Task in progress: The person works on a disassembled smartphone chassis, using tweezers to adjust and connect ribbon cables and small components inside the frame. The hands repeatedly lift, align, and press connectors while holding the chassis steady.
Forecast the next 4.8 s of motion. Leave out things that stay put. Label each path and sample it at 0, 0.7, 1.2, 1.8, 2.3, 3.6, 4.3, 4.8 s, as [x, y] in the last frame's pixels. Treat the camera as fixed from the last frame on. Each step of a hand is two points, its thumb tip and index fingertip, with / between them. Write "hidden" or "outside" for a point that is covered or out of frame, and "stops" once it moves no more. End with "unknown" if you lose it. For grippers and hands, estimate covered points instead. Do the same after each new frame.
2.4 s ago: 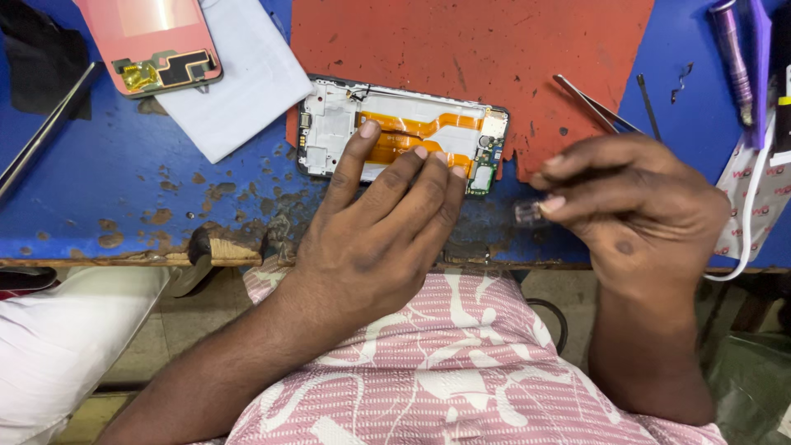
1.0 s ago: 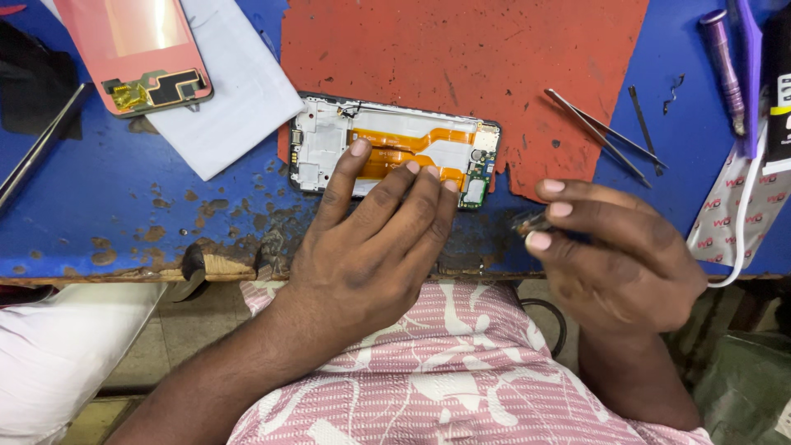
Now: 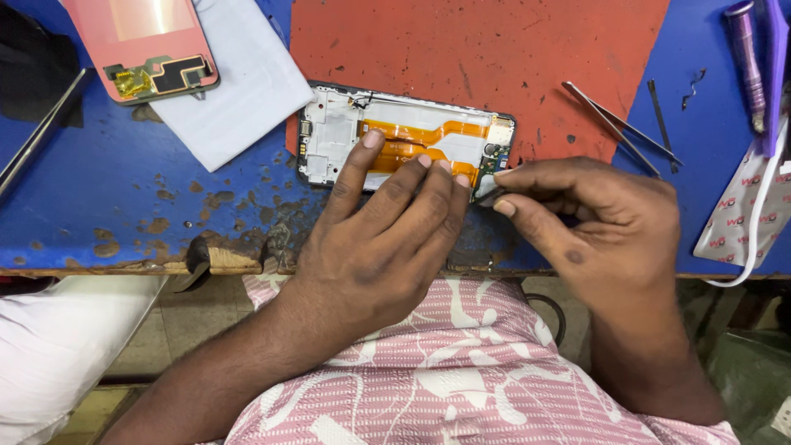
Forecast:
left hand: [446, 227]/[451, 189] [446, 233]/[451, 191] [448, 232]/[452, 191] [448, 232]/[453, 190] [447, 233]/[454, 187] [445, 228]/[454, 186] [443, 233]/[453, 189] [448, 240]/[469, 196]
right hand: [515, 206]/[519, 181] [503, 190]/[512, 172] [503, 187]/[515, 166] [512, 192]/[514, 171] [506, 189]/[515, 174] [504, 201]/[486, 158] [497, 200]/[488, 164] [506, 195]/[523, 160]

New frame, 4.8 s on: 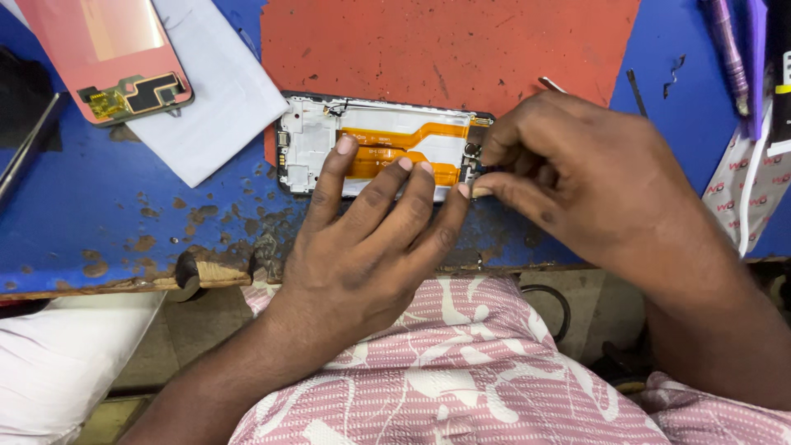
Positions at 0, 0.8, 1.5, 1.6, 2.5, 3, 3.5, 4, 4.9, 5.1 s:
small black and silver speaker module: [471, 180] [474, 189] [475, 185] [476, 185] [471, 192] [516, 188] [510, 195] [507, 193] [505, 189] [502, 189]
left hand: [433, 238]/[451, 193] [426, 232]/[456, 189] [418, 235]/[451, 194] [421, 237]/[452, 194] [412, 234]/[430, 197] [414, 233]/[433, 204] [404, 222]/[427, 198] [397, 217]/[425, 190] [382, 212]/[413, 165] [382, 212]/[413, 165]
right hand: [488, 190]/[504, 154] [494, 233]/[481, 200] [493, 220]/[476, 187] [500, 225]/[488, 194] [469, 208]/[494, 179] [525, 195]/[543, 180] [526, 195]/[527, 171] [526, 190]/[524, 165] [517, 201]/[523, 161] [506, 206]/[518, 159]

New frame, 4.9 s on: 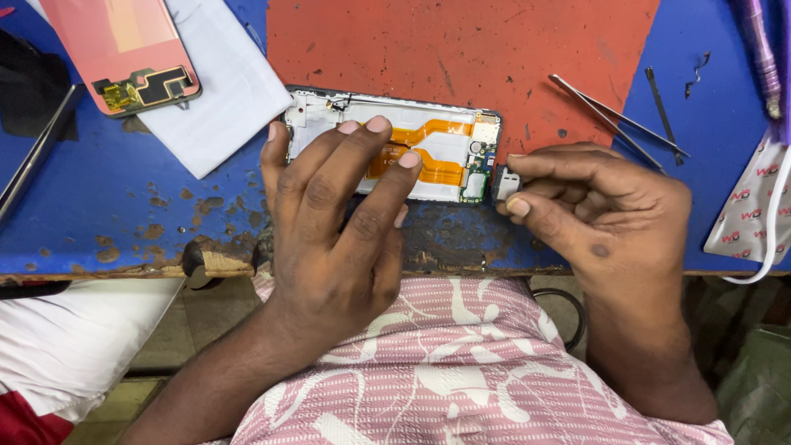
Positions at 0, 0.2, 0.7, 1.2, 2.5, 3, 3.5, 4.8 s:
smartphone chassis with orange ribbon cables: [391, 145] [391, 146] [390, 146] [391, 146] [392, 146] [389, 146] [381, 145] [374, 144]
small black and silver speaker module: [506, 184] [502, 184] [506, 192] [517, 205] [549, 189] [513, 195] [462, 185] [452, 186]
left hand: [380, 207]/[410, 158] [380, 206]/[410, 158] [387, 205]/[410, 161] [381, 204]/[409, 159] [382, 206]/[413, 166] [406, 210]/[423, 182] [423, 224]/[428, 189] [418, 228]/[413, 195]
right hand: [518, 197]/[525, 156] [507, 202]/[519, 153] [510, 206]/[526, 171] [518, 206]/[539, 210] [559, 191]/[572, 163] [522, 193]/[534, 168] [482, 187]/[481, 162] [458, 203]/[467, 170]

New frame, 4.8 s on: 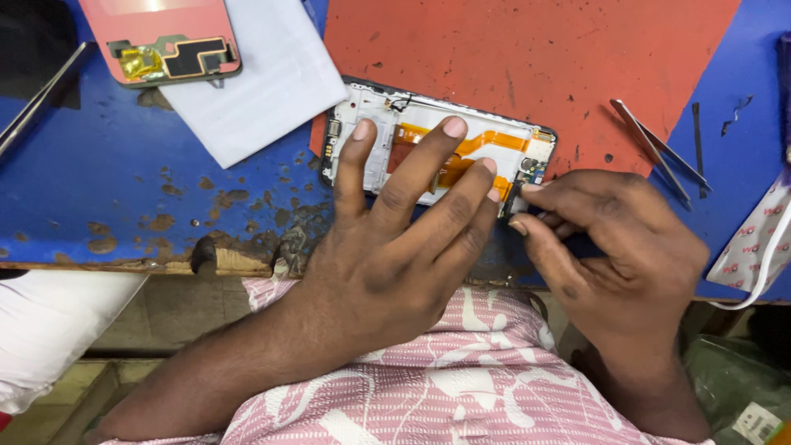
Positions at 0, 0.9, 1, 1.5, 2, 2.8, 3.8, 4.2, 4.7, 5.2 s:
smartphone chassis with orange ribbon cables: [436, 148] [432, 149] [432, 148] [433, 151] [434, 151] [435, 149] [456, 157] [451, 160] [459, 174] [506, 225]
small black and silver speaker module: [517, 201] [512, 198] [511, 198] [513, 199] [514, 201] [563, 219] [574, 205] [555, 207] hidden hidden
left hand: [473, 240]/[468, 205] [468, 237]/[464, 206] [469, 238]/[466, 206] [470, 238]/[465, 207] [465, 241]/[471, 203] [461, 237]/[472, 206] [474, 240]/[528, 147] [478, 221]/[548, 127] [494, 237]/[546, 132] [577, 319]/[587, 189]
right hand: [517, 218]/[540, 187] [510, 212]/[532, 178] [506, 211]/[530, 176] [510, 217]/[543, 187] [517, 218]/[538, 203] [562, 219]/[588, 203] [608, 202]/[601, 182] [598, 196]/[612, 178] [561, 216]/[582, 201] [583, 211]/[577, 191]

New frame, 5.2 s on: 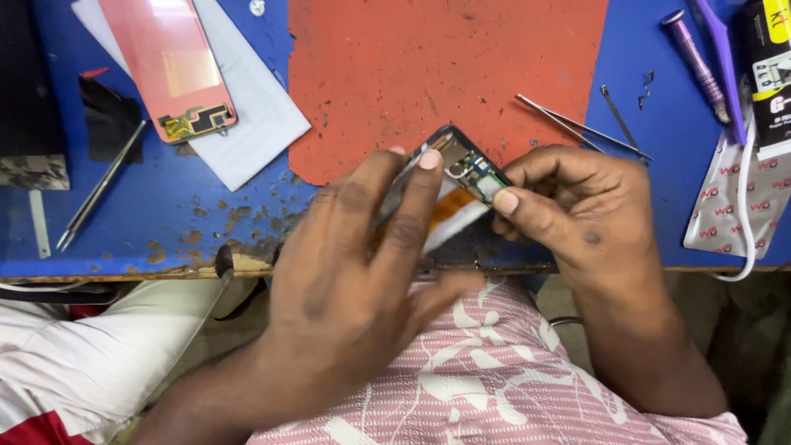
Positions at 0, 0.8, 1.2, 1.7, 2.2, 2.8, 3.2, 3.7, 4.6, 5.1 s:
smartphone chassis with orange ribbon cables: [418, 208] [403, 263] [404, 254] [403, 250] [407, 253] [415, 267] [413, 269] [415, 261] [418, 274] [408, 299]
small black and silver speaker module: hidden [496, 198] [462, 215] hidden hidden hidden hidden hidden [450, 202] [423, 198]
left hand: [477, 278]/[426, 160] [418, 212]/[422, 186] [414, 220]/[429, 188] [411, 229]/[432, 191] [422, 232]/[426, 201] [436, 248]/[426, 242] [430, 245]/[425, 237] [421, 212]/[420, 204] [419, 215]/[415, 221] [394, 194]/[422, 167]
right hand: [507, 195]/[503, 179] [508, 202]/[521, 185] [478, 222]/[486, 204] [454, 223]/[462, 204] [450, 221]/[459, 182] [465, 246]/[462, 230] [463, 241]/[461, 234] [476, 203]/[460, 196] [463, 215]/[459, 209] [442, 191]/[435, 168]

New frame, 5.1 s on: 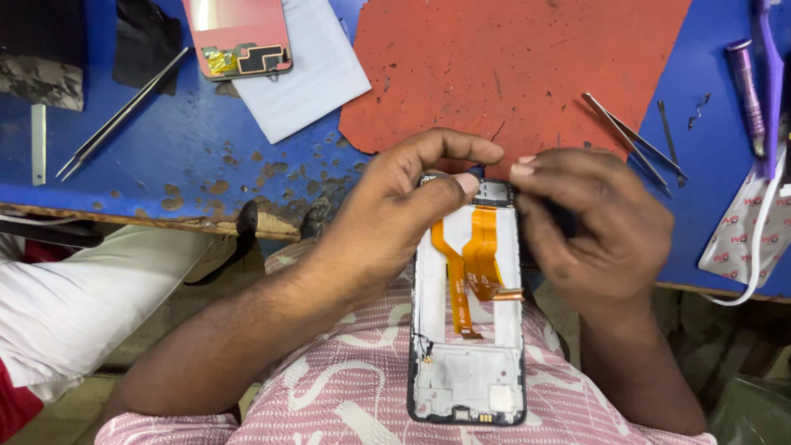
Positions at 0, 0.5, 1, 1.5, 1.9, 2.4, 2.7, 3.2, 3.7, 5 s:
smartphone chassis with orange ribbon cables: [467, 294] [472, 324] [462, 327] [459, 326] [457, 333] [464, 291] [478, 263] [482, 263] [541, 268] [587, 311]
small black and silver speaker module: [493, 192] hidden hidden hidden hidden [508, 208] [522, 204] [542, 219] hidden hidden
left hand: [469, 183]/[496, 160] [477, 203]/[515, 165] [478, 204]/[532, 158] [476, 207]/[523, 161] [481, 212]/[530, 171] [475, 197]/[505, 104] [496, 205]/[510, 130] [488, 219]/[471, 229] [527, 270]/[523, 248] [465, 198]/[539, 138]
right hand: [517, 187]/[524, 163] [491, 224]/[516, 208] [496, 235]/[520, 221] [497, 234]/[516, 219] [494, 241]/[509, 228] [550, 218]/[550, 160] [522, 218]/[528, 158] [532, 228]/[552, 174] [563, 267]/[571, 247] [592, 209]/[680, 170]

